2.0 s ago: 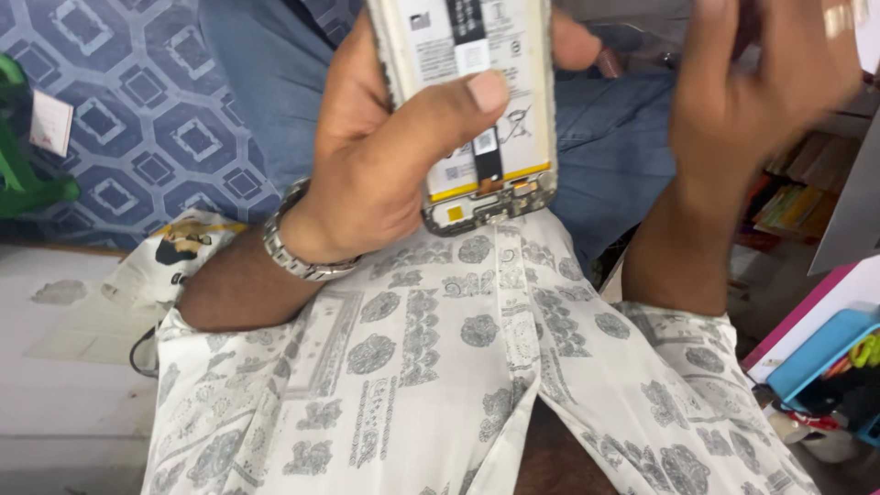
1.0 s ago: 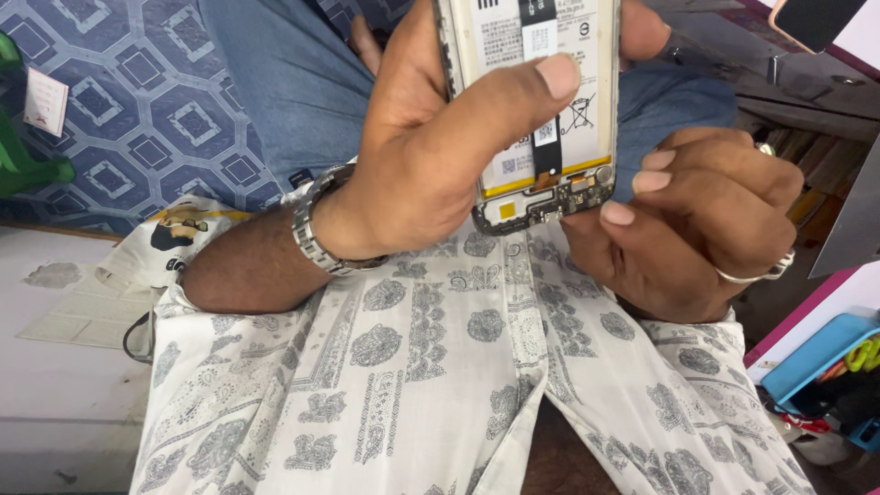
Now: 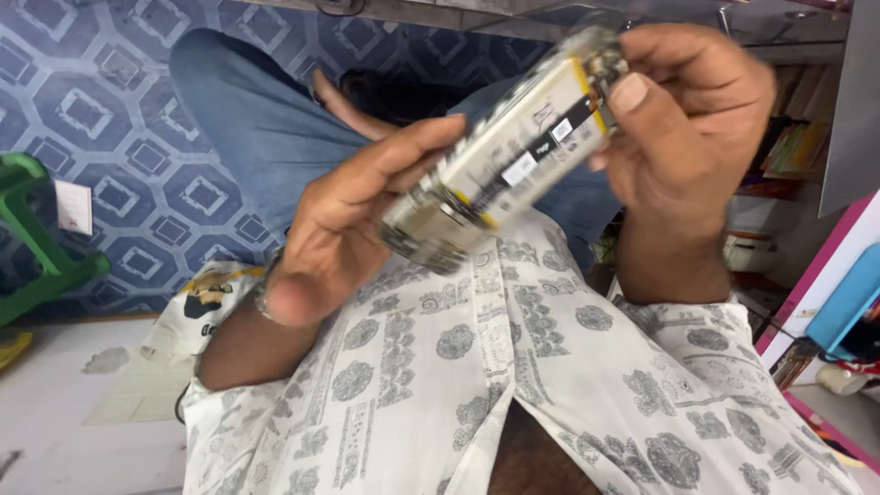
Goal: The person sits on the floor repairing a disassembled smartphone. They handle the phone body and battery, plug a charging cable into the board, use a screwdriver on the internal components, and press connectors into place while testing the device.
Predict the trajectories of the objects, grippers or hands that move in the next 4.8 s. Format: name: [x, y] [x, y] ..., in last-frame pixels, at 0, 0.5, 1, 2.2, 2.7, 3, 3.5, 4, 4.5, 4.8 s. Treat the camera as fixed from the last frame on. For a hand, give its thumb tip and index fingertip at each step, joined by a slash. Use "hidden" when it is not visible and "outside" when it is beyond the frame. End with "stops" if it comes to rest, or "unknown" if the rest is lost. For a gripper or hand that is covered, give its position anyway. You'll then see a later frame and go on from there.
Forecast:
opened smartphone with exposed battery: [506, 154] [465, 254] [471, 251] [512, 263] [502, 259] [482, 249] [475, 239] [456, 249] [440, 246] [442, 243]
small charging port circuit board: [605, 69] [474, 186] [472, 180] [516, 178] [511, 188] [502, 178] [528, 220] [506, 218] [505, 213] [499, 207]
left hand: [422, 234]/[442, 150] [467, 227]/[445, 154] [461, 215]/[441, 189] [495, 205]/[505, 186] [484, 217]/[488, 184] [482, 223]/[453, 129] [461, 225]/[473, 183] [444, 215]/[451, 186] [426, 203]/[430, 177] [430, 200]/[435, 175]
right hand: [613, 90]/[599, 57] [502, 186]/[511, 165] [504, 180]/[511, 170] [537, 188]/[552, 179] [543, 183]/[543, 174] [549, 174]/[550, 169] [547, 217]/[561, 190] [527, 233]/[525, 206] [509, 234]/[518, 190] [511, 228]/[513, 189]

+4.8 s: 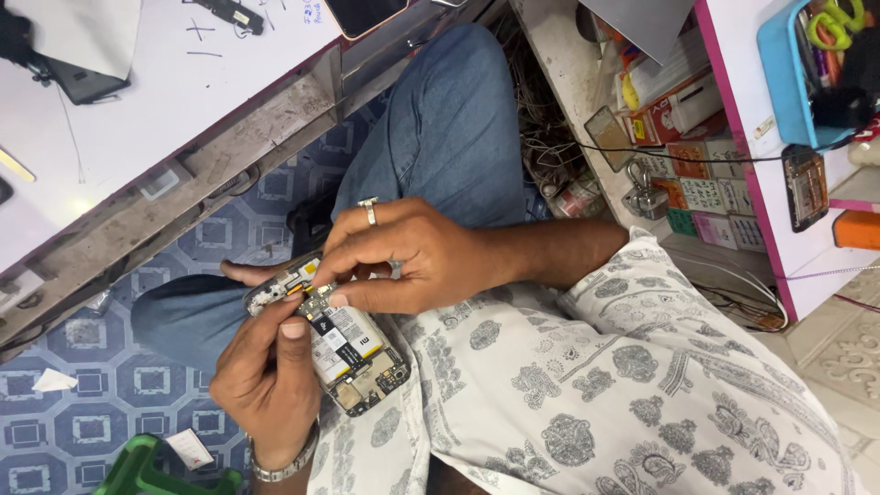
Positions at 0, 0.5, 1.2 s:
opened smartphone with exposed battery: [334, 337] [329, 336] [314, 339]
small charging port circuit board: [319, 298] [329, 284] [376, 284]
left hand: [298, 316]/[290, 295] [294, 314]/[281, 291] [285, 321]/[244, 289]
right hand: [345, 303]/[318, 279] [357, 285]/[334, 260] [384, 279]/[379, 245]

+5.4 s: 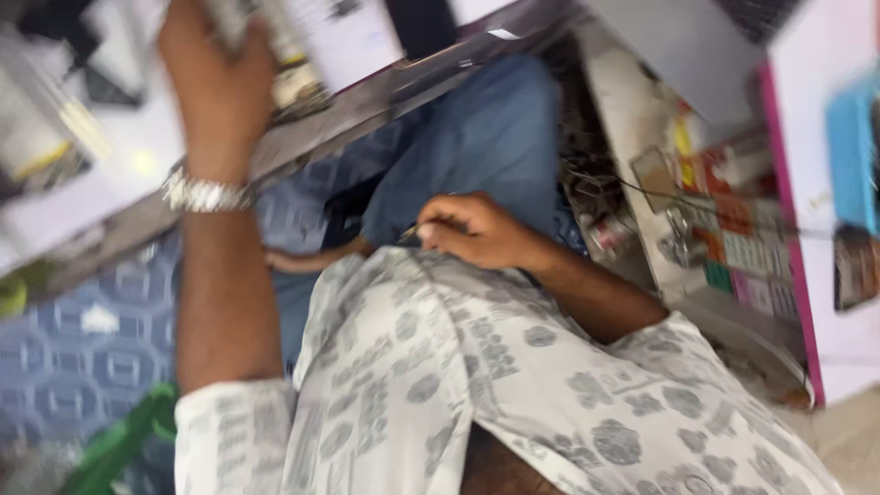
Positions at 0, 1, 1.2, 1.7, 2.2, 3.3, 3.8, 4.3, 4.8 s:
small charging port circuit board: [411, 232] [407, 224] [364, 249] [313, 244] [300, 245] [304, 253] [331, 254] [377, 287] [408, 267]
white charging cable with orange-tipped plug: hidden hidden hidden hidden hidden hidden [523, 203] [396, 291] [424, 266]
right hand: [425, 232]/[423, 232] [425, 231]/[418, 226] [377, 255]/[368, 247] [562, 325]/[587, 312] [589, 398]/[605, 364] [538, 282]/[549, 274] [527, 218]/[522, 209] [423, 301]/[410, 286] [434, 322]/[432, 306]

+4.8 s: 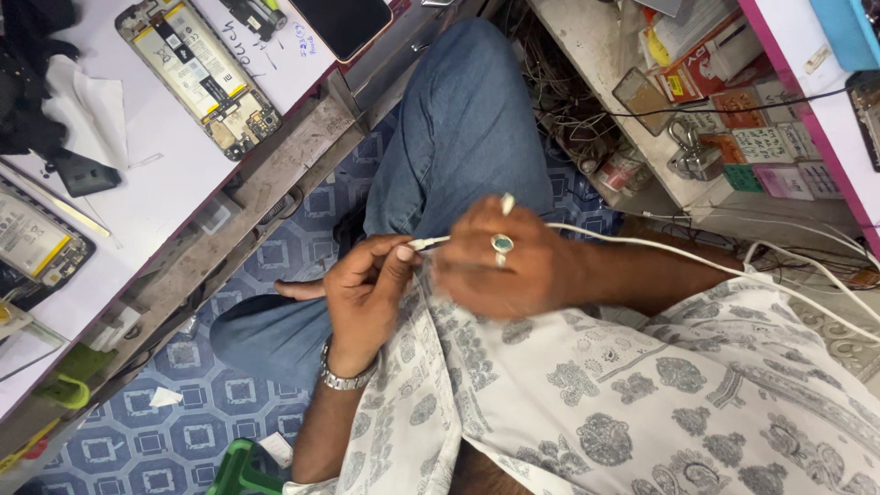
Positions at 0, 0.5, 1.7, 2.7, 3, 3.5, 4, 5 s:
small charging port circuit board: [410, 249] [394, 264] [357, 301] [406, 302] [401, 294] [387, 316] [377, 313] [382, 319]
white charging cable with orange-tipped plug: [425, 243] [409, 259] [409, 277] [406, 264] [402, 258] [426, 283] [425, 287] [428, 281]
left hand: [404, 251]/[411, 242] [389, 268]/[394, 254] [353, 319]/[333, 279] [382, 319]/[368, 293] [388, 319]/[376, 292] [377, 329]/[378, 303] [372, 328]/[372, 310] [366, 333]/[380, 314]
right hand: [446, 292]/[439, 275] [427, 274]/[411, 248] [419, 285]/[398, 264] [421, 275]/[407, 248] [413, 271]/[408, 246] [437, 290]/[420, 273] [435, 288]/[417, 281] [442, 281]/[419, 263]

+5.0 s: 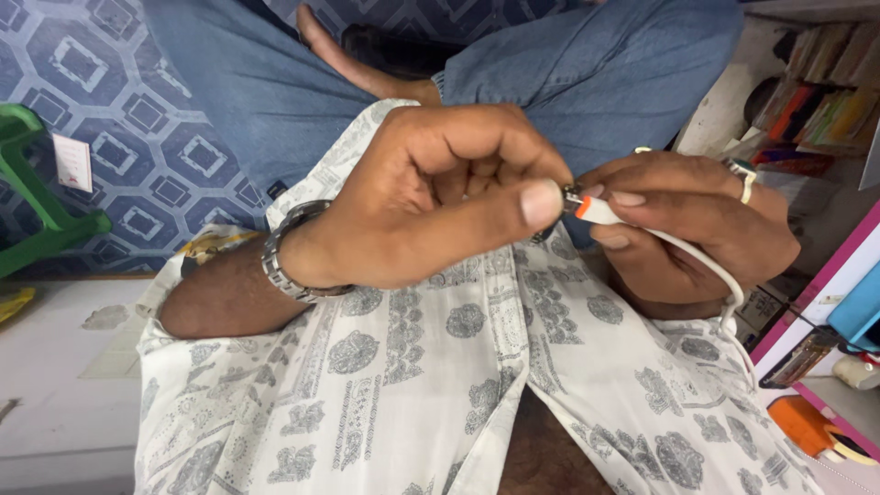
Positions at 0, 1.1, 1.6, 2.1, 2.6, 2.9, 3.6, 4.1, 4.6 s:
small charging port circuit board: [561, 206] hidden hidden hidden hidden hidden hidden [510, 251] [508, 239]
white charging cable with orange-tipped plug: [598, 210] [875, 424] outside outside outside outside [669, 412] [578, 267] [566, 254]
left hand: [533, 203]/[551, 197] [473, 188]/[495, 178] [471, 190]/[491, 183] [473, 189]/[492, 183] [470, 187]/[490, 181] [472, 187]/[492, 182] [528, 355]/[545, 309] [494, 258]/[499, 239] [501, 244]/[497, 224]
right hand: [598, 222]/[630, 190] outside outside outside outside outside [663, 402]/[697, 388] [592, 284]/[617, 271] [566, 275]/[601, 257]

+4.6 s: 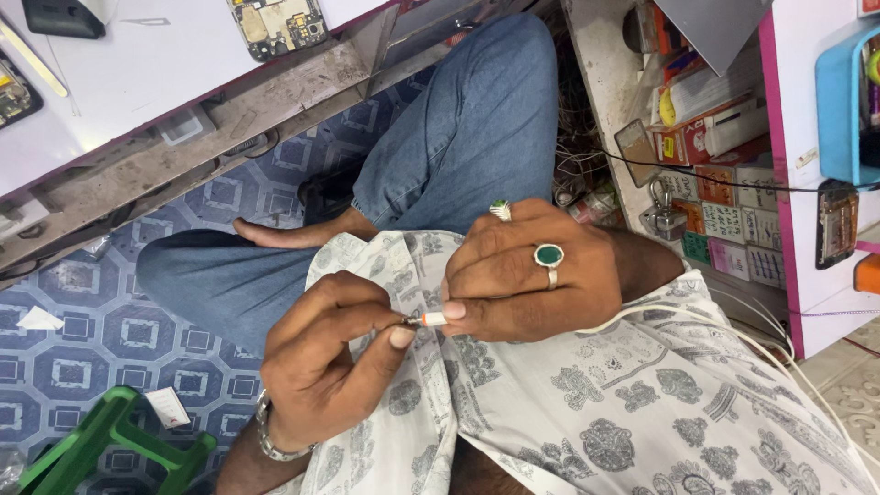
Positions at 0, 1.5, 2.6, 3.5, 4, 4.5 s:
small charging port circuit board: [410, 322] [388, 326] [277, 312] [351, 252] [358, 248] [341, 259]
white charging cable with orange-tipped plug: [436, 319] [409, 326] [614, 320] hidden hidden hidden
left hand: [408, 329]/[393, 317] [392, 334]/[391, 320] [264, 303]/[267, 302] [349, 266]/[324, 225] [356, 256]/[351, 241] [343, 271]/[335, 260]
right hand: [458, 328]/[452, 310] [442, 336]/[424, 320] [626, 291]/[624, 281] [363, 258]/[349, 244] [372, 251]/[363, 242] [355, 271]/[343, 255]

